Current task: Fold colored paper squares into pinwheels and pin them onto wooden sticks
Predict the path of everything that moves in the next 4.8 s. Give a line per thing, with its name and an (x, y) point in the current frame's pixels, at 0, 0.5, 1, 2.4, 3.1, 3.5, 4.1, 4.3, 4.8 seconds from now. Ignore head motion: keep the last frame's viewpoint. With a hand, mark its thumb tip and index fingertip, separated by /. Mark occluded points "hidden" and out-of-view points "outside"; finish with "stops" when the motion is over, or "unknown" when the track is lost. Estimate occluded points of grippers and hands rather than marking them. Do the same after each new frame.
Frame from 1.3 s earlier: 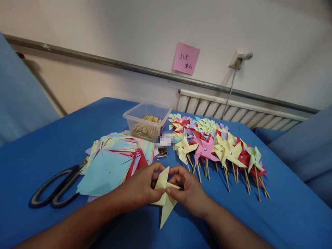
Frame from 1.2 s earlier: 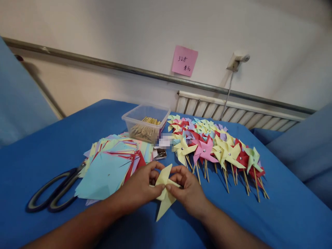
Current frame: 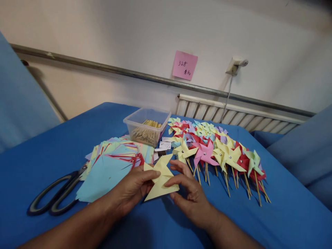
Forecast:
yellow paper pinwheel: (161, 177) (165, 185) (165, 184) (167, 184) (167, 183) (167, 184) (168, 188) (168, 186) (168, 181)
left hand: (163, 173)/(166, 167) (168, 184)/(163, 183) (166, 186)/(163, 184) (174, 186)/(168, 182) (173, 184)/(169, 183) (171, 185)/(168, 181) (172, 190)/(170, 182) (173, 191)/(172, 180) (171, 184)/(169, 178)
right hand: (170, 195)/(167, 187) (166, 199)/(164, 197) (170, 190)/(171, 193) (171, 186)/(174, 191) (171, 186)/(173, 191) (169, 187)/(172, 187) (169, 187)/(170, 173) (169, 184)/(172, 174) (172, 178)/(172, 173)

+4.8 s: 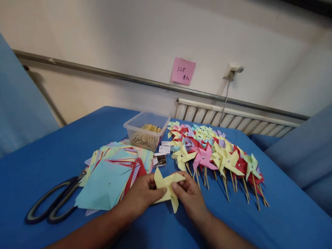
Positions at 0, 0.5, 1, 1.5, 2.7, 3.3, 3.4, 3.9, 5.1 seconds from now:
yellow paper pinwheel: (169, 186) (143, 156) (149, 163) (149, 162) (151, 164) (152, 165) stops
left hand: (171, 189)/(170, 183) (145, 160)/(143, 155) (151, 165)/(147, 164) (152, 164)/(147, 164) (154, 166)/(149, 166) (155, 168)/(152, 165) stops
right hand: (172, 183)/(172, 178) (164, 180)/(159, 177) (157, 176)/(154, 173) (160, 175)/(158, 173) (158, 179)/(154, 177) (162, 179)/(158, 179) (162, 180)/(158, 179) (162, 179)/(158, 178) (163, 179)/(161, 179)

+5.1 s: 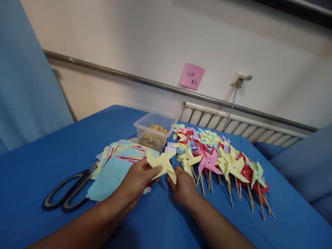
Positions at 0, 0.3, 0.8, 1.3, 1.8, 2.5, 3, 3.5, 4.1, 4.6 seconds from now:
yellow paper pinwheel: (162, 165) (163, 165) (162, 165) (162, 165) (162, 165) (165, 167) (169, 174) (168, 175) stops
small metal pin: hidden hidden hidden hidden hidden (180, 172) (171, 177) (171, 178) stops
left hand: (165, 166)/(163, 163) (166, 167)/(163, 162) (166, 167)/(163, 164) (166, 167)/(164, 163) (167, 167)/(163, 162) (168, 171)/(166, 165) (172, 177)/(169, 174) (170, 179)/(168, 178) (170, 179)/(169, 181) (169, 181)/(167, 186)
right hand: (169, 178)/(167, 178) (166, 183)/(164, 183) (167, 182)/(166, 182) (167, 185)/(167, 188) (169, 186)/(169, 186) (182, 176)/(178, 175) (175, 180)/(171, 180) (175, 180)/(171, 181) (175, 180)/(171, 182) (173, 181)/(174, 175)

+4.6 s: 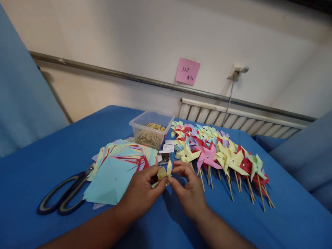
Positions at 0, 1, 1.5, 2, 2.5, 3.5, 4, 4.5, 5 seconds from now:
yellow paper pinwheel: (166, 174) (168, 177) (167, 179) (169, 179) (168, 180) (167, 181) (168, 182) (167, 180) (167, 179)
left hand: (166, 178)/(165, 184) (168, 180)/(167, 184) (166, 181)/(165, 186) (168, 180)/(166, 186) (170, 182)/(170, 180) (169, 184)/(171, 178) (170, 185)/(172, 179) (170, 183)/(171, 178) (171, 181)/(170, 178)
right hand: (170, 178)/(172, 173) (169, 180)/(171, 174) (167, 183)/(170, 177) (168, 182)/(172, 179) (170, 184)/(173, 178) (169, 186)/(172, 179) (170, 186)/(173, 181) (169, 181)/(180, 167) (172, 179)/(182, 163)

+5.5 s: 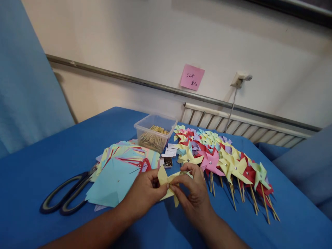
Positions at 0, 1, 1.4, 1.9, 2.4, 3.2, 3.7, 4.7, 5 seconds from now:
yellow paper pinwheel: (170, 182) (170, 182) (169, 182) (170, 183) (171, 184) (171, 186) (172, 186) (182, 182) (169, 182)
left hand: (174, 186)/(174, 181) (171, 183)/(171, 183) (170, 184)/(169, 188) (169, 185)/(167, 190) (168, 187)/(169, 194) (168, 189)/(168, 196) (170, 188)/(169, 196) (168, 177)/(167, 177) unknown
right hand: (176, 186)/(173, 184) (177, 186)/(177, 185) (176, 187)/(176, 186) (176, 186)/(176, 186) (173, 186)/(176, 189) (171, 190)/(174, 184) (172, 186)/(176, 186) (185, 185)/(182, 180) (177, 190)/(171, 186)

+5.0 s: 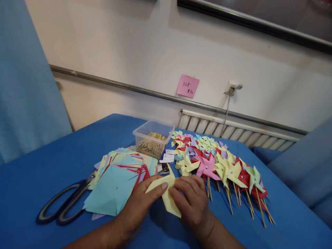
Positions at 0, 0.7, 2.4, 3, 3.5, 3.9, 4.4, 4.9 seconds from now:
yellow paper pinwheel: (168, 187) (163, 178) (173, 199) (169, 202) (168, 180) (168, 182) (165, 183) (165, 184)
wooden stick: hidden hidden hidden (174, 143) (188, 208) (182, 219) (177, 218) (177, 221)
right hand: (176, 195)/(170, 191) (181, 192)/(169, 184) (147, 129)/(149, 126) (179, 125)/(173, 133) (184, 183)/(179, 191) (174, 190)/(170, 198) (171, 191)/(166, 200) (167, 196)/(167, 205)

